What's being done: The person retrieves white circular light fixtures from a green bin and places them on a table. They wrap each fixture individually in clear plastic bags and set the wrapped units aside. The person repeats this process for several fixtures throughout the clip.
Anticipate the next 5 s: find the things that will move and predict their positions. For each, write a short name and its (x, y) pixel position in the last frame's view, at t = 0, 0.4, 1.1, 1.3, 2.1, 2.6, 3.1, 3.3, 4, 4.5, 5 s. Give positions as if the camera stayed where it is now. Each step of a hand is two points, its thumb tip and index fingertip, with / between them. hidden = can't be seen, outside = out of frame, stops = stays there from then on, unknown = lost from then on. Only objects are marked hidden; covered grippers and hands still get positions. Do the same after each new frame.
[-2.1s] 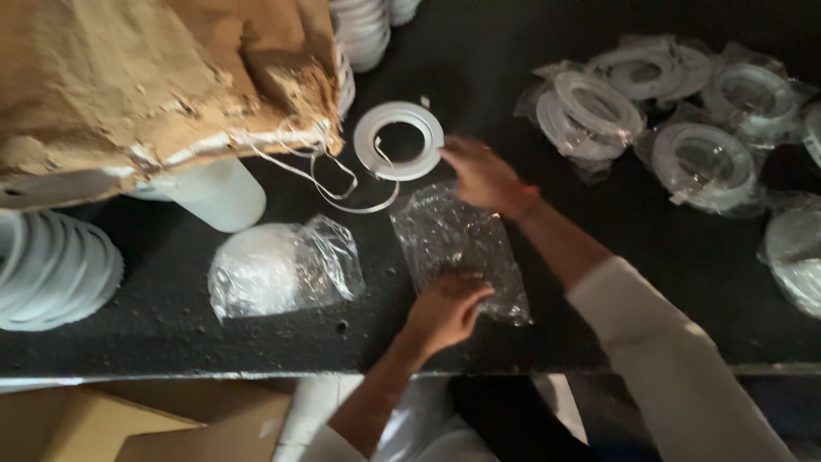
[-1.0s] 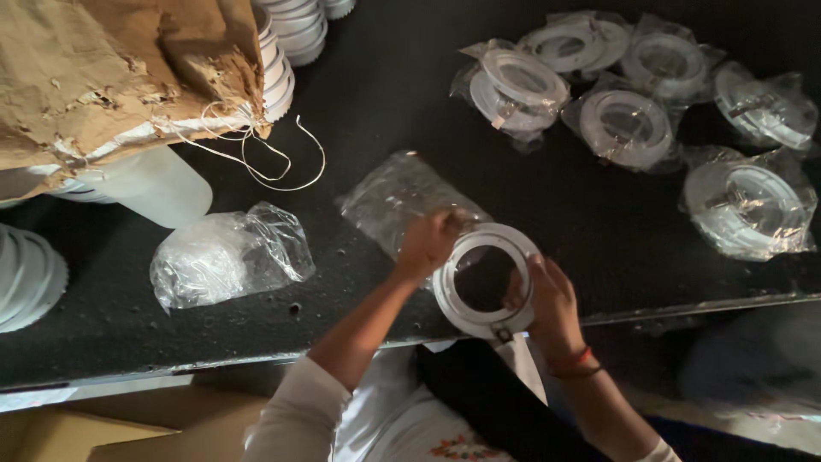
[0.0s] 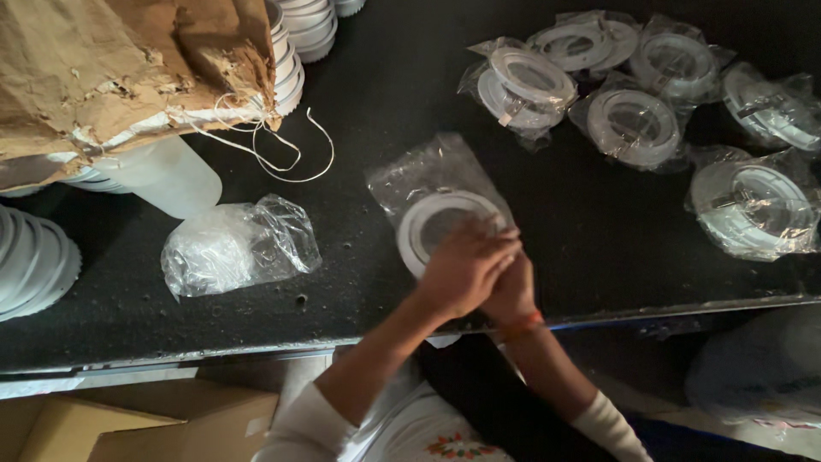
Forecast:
white ring light fixture: (452, 236) (442, 254) (432, 245) (433, 243) (420, 233) (417, 231) (468, 264) (462, 277) (452, 281) (455, 277) (436, 283)
clear plastic bag: (439, 203) (434, 237) (430, 237) (432, 240) (415, 236) (409, 225) (462, 254) (453, 272) (447, 279) (455, 272) (437, 279)
left hand: (504, 259)/(510, 238) (437, 307)/(418, 278) (411, 305)/(400, 295) (408, 310)/(402, 308) (383, 318)/(396, 298) (437, 282)/(446, 248) (474, 279)/(464, 230) (461, 279)/(459, 249) (445, 289)/(457, 264) (430, 315)/(463, 293) (442, 307)/(423, 247)
right hand: (484, 258)/(483, 236) (457, 285)/(457, 262) (420, 298)/(438, 262) (408, 289)/(412, 268) (447, 345)/(456, 302) (450, 278)/(453, 236) (498, 251)/(475, 240) (511, 281)/(478, 270) (471, 299)/(469, 287) (467, 264)/(461, 241) (462, 265)/(463, 242)

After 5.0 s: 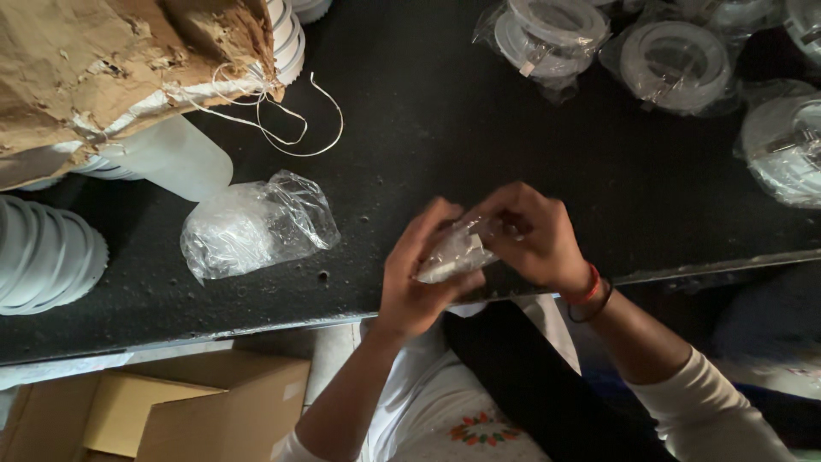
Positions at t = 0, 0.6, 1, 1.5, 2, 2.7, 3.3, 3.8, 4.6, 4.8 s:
white ring light fixture: (459, 253) (457, 250) (460, 252) (495, 206) (556, 3) (563, 7) stops
clear plastic bag: (462, 249) (457, 247) (461, 252) (502, 203) (556, 2) (563, 7) stops
bundle of clear plastic bags: (257, 226) (257, 226) (257, 226) (257, 226) (257, 226) (257, 226) (288, 223) hidden hidden hidden
left hand: (467, 276)/(444, 215) (457, 252)/(438, 203) (441, 257)/(444, 233) (411, 234)/(412, 229) (431, 249)/(427, 246) (234, 206)/(217, 200) (313, 225)/(267, 199) unknown
right hand: (485, 231)/(486, 208) (477, 234)/(478, 217) (457, 262)/(459, 253) (538, 185)/(539, 170) (559, 46)/(556, 21) (381, 191)/(366, 187) (325, 242)/(322, 233) (444, 281)/(456, 247) (722, 424)/(737, 418) outside/(765, 461)

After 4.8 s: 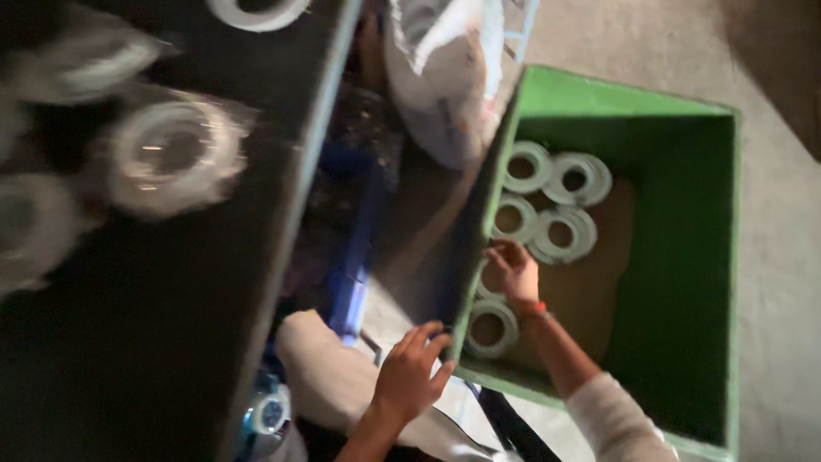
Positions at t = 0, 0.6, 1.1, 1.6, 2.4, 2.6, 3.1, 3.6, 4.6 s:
white ring light fixture: hidden hidden hidden hidden hidden hidden hidden (558, 262) outside
white ring light fixture: hidden hidden hidden hidden hidden hidden hidden (619, 236) outside
white ring light fixture: hidden hidden hidden hidden hidden hidden hidden (619, 271) outside
left hand: (448, 366)/(444, 341) (479, 304)/(498, 284) (486, 318)/(484, 316) (491, 311)/(488, 309) (493, 317)/(487, 315) (493, 318)/(488, 314) (493, 313)/(490, 307) (504, 292)/(484, 253) outside
right hand: (490, 249)/(492, 241) (506, 321)/(513, 318) (487, 342)/(494, 335) (516, 290)/(525, 281) (509, 292)/(521, 276) (510, 292)/(522, 275) (513, 288)/(523, 264) (620, 241)/(626, 189) (44, 375)/(58, 371)

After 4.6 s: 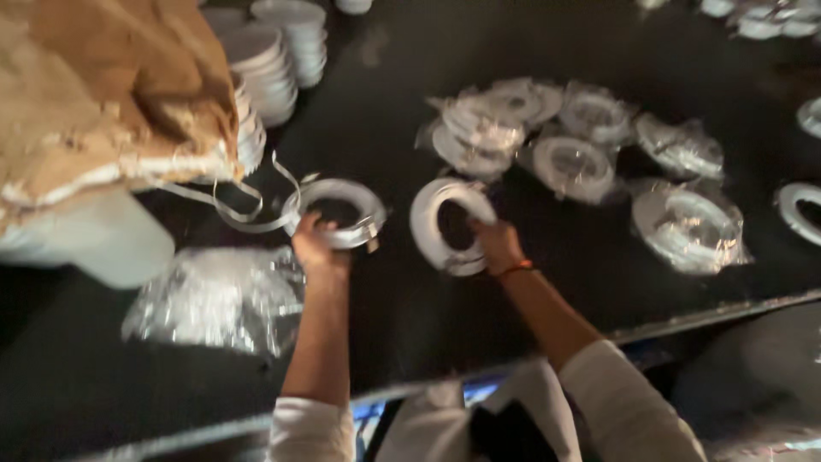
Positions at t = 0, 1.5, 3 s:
white ring light fixture: (335, 213) (291, 215) (291, 215)
white ring light fixture: (455, 225) (393, 204) (390, 204)
white ring light fixture: (452, 230) (393, 210) (391, 210)
left hand: (314, 211)/(317, 208) (295, 228)/(262, 243) (713, 367)/(710, 346)
right hand: (469, 216)/(465, 219) (418, 197)/(420, 190) (530, 117)/(539, 110)

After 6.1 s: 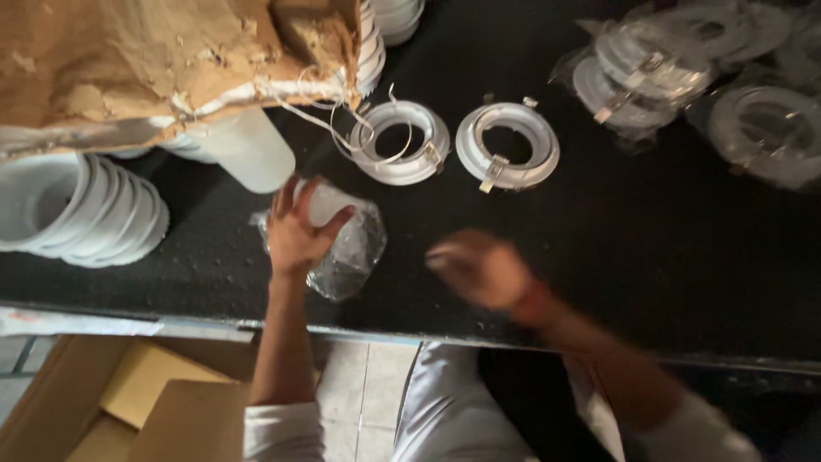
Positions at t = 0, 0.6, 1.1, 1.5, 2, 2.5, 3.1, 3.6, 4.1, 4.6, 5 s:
bundle of clear plastic bags: (328, 237) (305, 232) (300, 228) stops
clear plastic bag: hidden (399, 242) (482, 269) (474, 298) (506, 257) (506, 278) (524, 278) (495, 313) (452, 273) (463, 276) (453, 257)
left hand: (351, 209)/(318, 177) (340, 225)/(305, 196) (492, 267)/(471, 224) (469, 270)/(450, 243) (516, 325)/(518, 280) (517, 277)/(513, 272) (575, 419)/(566, 412) (463, 268)/(452, 231) (495, 259)/(483, 229) (489, 264)/(480, 217) (493, 299)/(507, 271)
right hand: (447, 271)/(443, 261) (464, 263)/(457, 256) (532, 343)/(529, 328) (515, 300)/(511, 289) (565, 280)/(565, 276) (558, 349)/(583, 337) (448, 263)/(548, 186) (483, 322)/(482, 279) (442, 294)/(436, 255) (564, 303)/(558, 266) (470, 191)/(495, 155)

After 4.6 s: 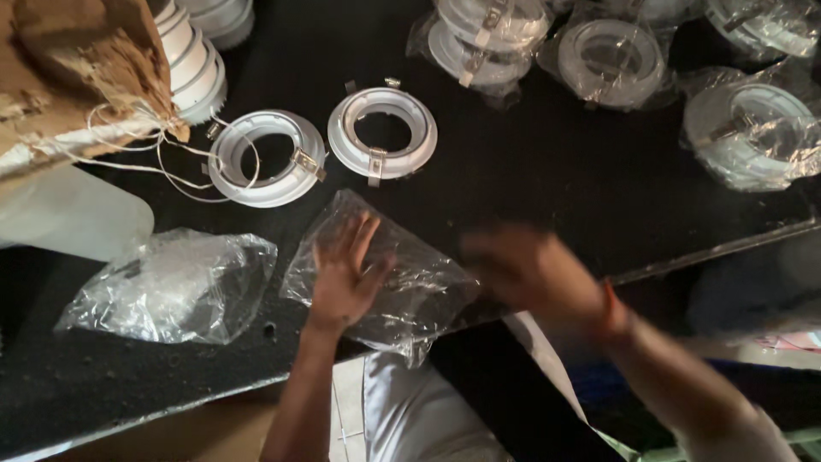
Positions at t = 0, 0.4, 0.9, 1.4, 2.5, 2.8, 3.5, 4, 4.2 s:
white ring light fixture: (382, 131) (380, 129) (495, 123) (486, 343) (362, 269) (363, 277) (431, 317) (422, 281) (418, 281)
clear plastic bag: (381, 276) (365, 261) (370, 260) (393, 259) (360, 272) (364, 276) (427, 293) (423, 277) (417, 278)
left hand: (400, 259)/(377, 213) (414, 292)/(419, 260) (421, 240)/(421, 243) (463, 270)/(467, 254) (350, 370)/(355, 345) (367, 405)/(372, 401) (438, 354)/(407, 247) (423, 291)/(414, 245) (414, 290)/(418, 250)
right hand: (475, 278)/(463, 242) (363, 187)/(378, 144) (525, 201)/(520, 151) (550, 423)/(502, 388) (403, 357)/(395, 297) (487, 336)/(484, 306) (434, 268)/(424, 253) (465, 275)/(436, 285) (450, 296)/(444, 288)

